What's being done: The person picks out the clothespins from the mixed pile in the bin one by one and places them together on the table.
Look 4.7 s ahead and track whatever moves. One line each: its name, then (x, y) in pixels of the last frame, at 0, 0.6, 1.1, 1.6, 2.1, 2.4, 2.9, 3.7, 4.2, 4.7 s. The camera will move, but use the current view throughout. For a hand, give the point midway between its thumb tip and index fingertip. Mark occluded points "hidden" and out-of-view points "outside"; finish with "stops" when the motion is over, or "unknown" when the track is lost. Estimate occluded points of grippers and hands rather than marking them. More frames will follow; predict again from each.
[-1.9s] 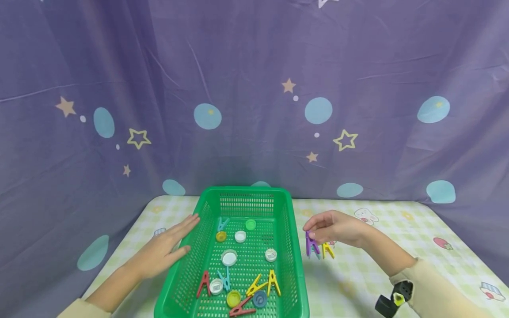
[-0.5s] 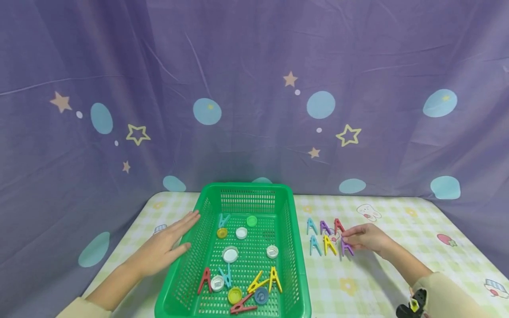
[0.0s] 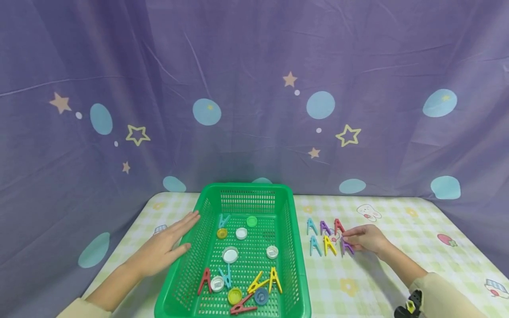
yellow clothespin: (257, 284) (257, 284) (257, 284) (257, 284) (257, 284) (257, 284) (257, 284) (257, 283) (257, 272) (263, 259)
right hand: (337, 240) (337, 240) (335, 224) (302, 203) (257, 207) (238, 232) (242, 275) (252, 287) (251, 268) (258, 259)

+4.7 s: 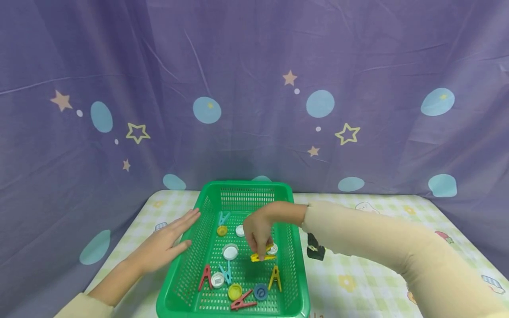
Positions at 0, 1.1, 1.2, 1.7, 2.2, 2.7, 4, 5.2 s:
yellow clothespin: (262, 256) (293, 247) (297, 246) (315, 245) (322, 258) (320, 265) stops
right hand: (258, 256) (284, 244) (289, 243) (308, 243) (314, 256) (313, 262) (297, 222) (211, 208)

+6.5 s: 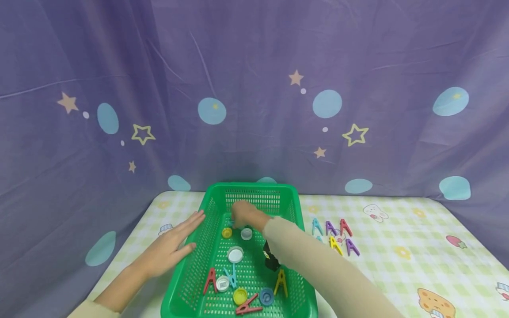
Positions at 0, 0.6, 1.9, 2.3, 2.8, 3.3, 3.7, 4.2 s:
light blue clothespin: (233, 223) (241, 227) (288, 230) (312, 231) (335, 246) (340, 266) stops
right hand: (228, 224) (234, 228) (279, 227) (304, 230) (327, 245) (334, 262) stops

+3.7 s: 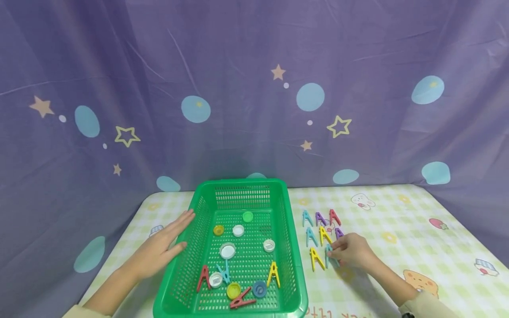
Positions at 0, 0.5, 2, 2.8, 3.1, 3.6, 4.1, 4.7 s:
light blue clothespin: (224, 273) (224, 273) (224, 273) (224, 273) (225, 277) (226, 278) (236, 268) (243, 265)
right hand: (324, 253) (325, 255) (251, 229) (213, 274) (219, 276) (225, 281) (230, 273) (234, 268)

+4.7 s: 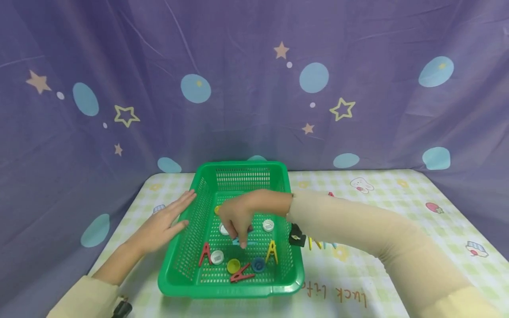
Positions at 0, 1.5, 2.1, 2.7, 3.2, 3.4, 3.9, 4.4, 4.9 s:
light blue clothespin: (243, 242) (323, 224) (345, 232) (345, 235) stops
right hand: (234, 245) (317, 222) (337, 228) (338, 232) (338, 232) (338, 232) (327, 213) (290, 192) (248, 205)

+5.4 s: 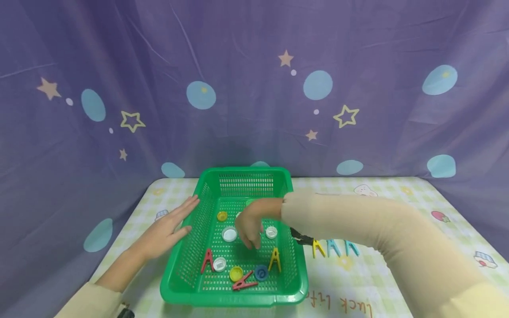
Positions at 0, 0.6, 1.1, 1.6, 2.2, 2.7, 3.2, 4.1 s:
yellow clothespin: (275, 260) (279, 267) (282, 279) (284, 277) (281, 265) (291, 251) (313, 253) (326, 276)
right hand: (249, 249) (269, 267) (274, 277) (279, 274) (278, 264) (285, 247) (307, 247) (319, 266)

